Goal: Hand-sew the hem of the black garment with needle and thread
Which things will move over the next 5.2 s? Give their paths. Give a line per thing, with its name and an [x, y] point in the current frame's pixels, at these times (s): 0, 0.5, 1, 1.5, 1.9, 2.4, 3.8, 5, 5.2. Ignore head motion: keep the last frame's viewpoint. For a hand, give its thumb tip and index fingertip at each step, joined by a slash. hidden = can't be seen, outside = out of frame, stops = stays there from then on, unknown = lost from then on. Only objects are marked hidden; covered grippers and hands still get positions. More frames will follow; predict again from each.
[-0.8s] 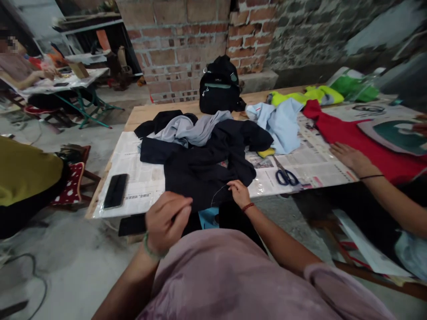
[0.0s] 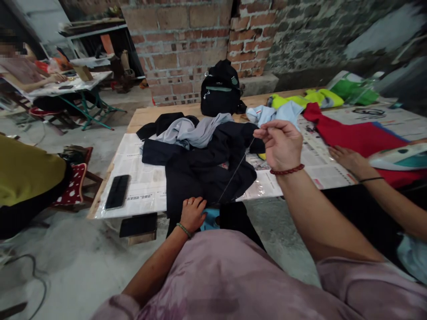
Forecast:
needle with thread: [243, 157] [244, 147] [244, 163] [219, 186] [216, 187] [216, 187] [213, 185] [205, 188] [205, 189]
left hand: [205, 212]/[208, 201] [204, 191]/[204, 191] [202, 190]/[201, 189] [203, 191]/[203, 189] [203, 191]/[203, 190] [203, 191]/[203, 191] [203, 191]/[204, 191] [202, 194]/[205, 193] [203, 195]/[206, 193]
right hand: [269, 128]/[269, 127] [279, 110]/[282, 105] [261, 149]/[265, 140] [207, 201]/[204, 203] [208, 197]/[205, 199] [208, 196]/[204, 199] [206, 191]/[206, 194] [211, 184]/[208, 184] [207, 190]/[205, 192]

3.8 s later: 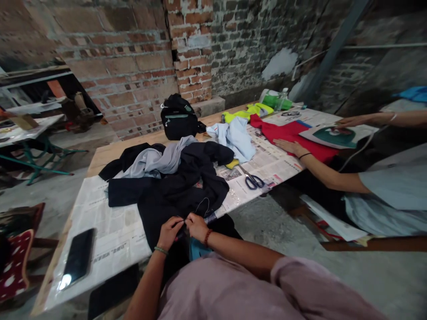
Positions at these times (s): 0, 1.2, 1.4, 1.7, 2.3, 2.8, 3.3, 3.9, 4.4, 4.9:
needle with thread: [192, 212] [186, 218] [186, 219] [186, 224] [188, 219] [175, 216] [196, 203] [203, 201] [195, 213] [193, 216]
left hand: [183, 222]/[184, 221] [183, 226]/[186, 223] [184, 226]/[187, 223] [185, 227]/[187, 224] [185, 228]/[188, 227] [185, 227]/[187, 225] [185, 227]/[188, 225] [186, 227]/[189, 226] [183, 234]/[187, 230] [181, 241]/[185, 236]
right hand: [187, 221]/[187, 225] [190, 212]/[188, 212] [187, 219]/[186, 222] [186, 219]/[185, 220] [186, 210]/[190, 208] [180, 206]/[180, 207] [201, 190]/[195, 191] [205, 183]/[202, 183] [196, 209]/[193, 210] [193, 214]/[189, 214]

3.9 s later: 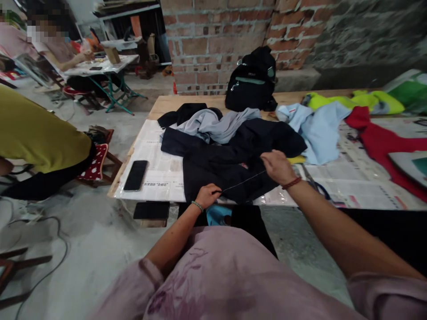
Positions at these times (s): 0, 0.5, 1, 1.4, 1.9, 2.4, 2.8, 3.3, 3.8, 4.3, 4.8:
needle with thread: [250, 178] [233, 185] [232, 186] [234, 190] [234, 191] [233, 191] [218, 195] [214, 195] [216, 194] [215, 195] [222, 194]
left hand: [220, 192]/[223, 192] [216, 197]/[220, 195] [213, 201]/[217, 199] [213, 201]/[217, 200] [213, 200]/[218, 199] [213, 201]/[217, 200] [212, 198]/[216, 199] [211, 195]/[215, 195] [214, 197]/[218, 196] [212, 196]/[216, 195] [214, 190]/[214, 193]
right hand: [262, 160]/[257, 159] [236, 182]/[232, 181] [232, 185]/[228, 183] [225, 199]/[220, 199] [225, 200]/[220, 201] [224, 200]/[219, 201] [223, 198]/[221, 202] [219, 195]/[216, 197] [217, 191]/[217, 191] [216, 192]/[216, 195] [224, 197]/[221, 195]

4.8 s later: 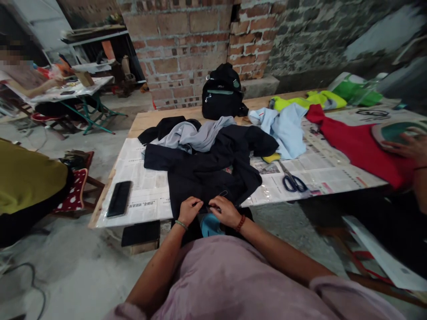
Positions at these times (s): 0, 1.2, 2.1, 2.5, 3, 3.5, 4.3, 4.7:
needle with thread: [210, 204] [203, 202] [203, 202] [202, 203] [205, 200] [204, 202] [205, 202] [209, 196]
right hand: [212, 207]/[209, 205] [205, 205]/[202, 206] [205, 204]/[201, 204] [204, 203]/[200, 205] [207, 198]/[206, 202] [206, 199]/[205, 203] [207, 196]/[206, 200] [217, 181]/[216, 183]

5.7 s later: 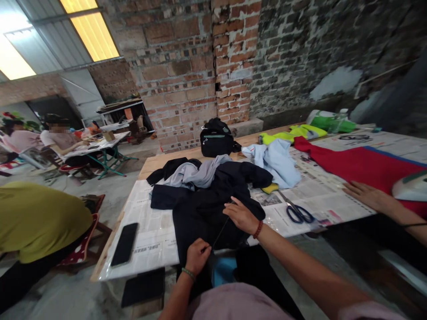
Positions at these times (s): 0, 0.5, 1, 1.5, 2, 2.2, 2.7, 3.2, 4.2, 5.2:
needle with thread: [222, 228] [230, 221] [217, 243] [234, 224] [235, 225] [235, 224] [235, 225] [235, 225] [235, 226] [226, 244]
left hand: [209, 246]/[211, 250] [210, 246]/[211, 250] [208, 243]/[210, 246] [216, 245]/[219, 245] [207, 246]/[210, 245] [198, 245]/[205, 242] [189, 249]/[198, 247] [197, 237]/[203, 232] [218, 247]/[217, 243] [216, 242]/[218, 241]
right hand: [230, 214]/[222, 214] [240, 202]/[232, 202] [223, 232]/[219, 228] [237, 215]/[235, 215] [238, 214]/[236, 214] [238, 214]/[236, 215] [238, 214]/[236, 214] [238, 215]/[236, 215] [238, 215]/[236, 215] [227, 250]/[222, 251]

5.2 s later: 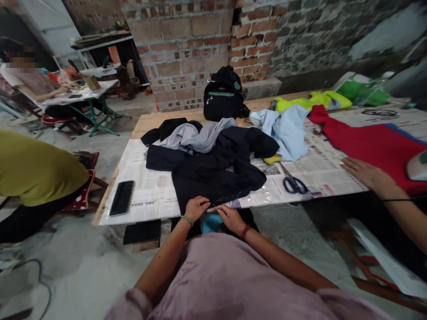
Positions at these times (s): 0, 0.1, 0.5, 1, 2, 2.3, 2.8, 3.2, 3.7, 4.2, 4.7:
needle with thread: [219, 204] [219, 205] [216, 204] [215, 204] [210, 207] [210, 205] [215, 197] [213, 193] [209, 200] stops
right hand: [219, 210]/[214, 210] [218, 210]/[213, 210] [216, 208]/[213, 211] [216, 208]/[212, 210] [212, 209]/[211, 215] [212, 207]/[211, 212] [217, 196]/[215, 197] [215, 194]/[210, 188] [211, 201]/[208, 201] [210, 200]/[208, 201] [213, 192]/[214, 193]

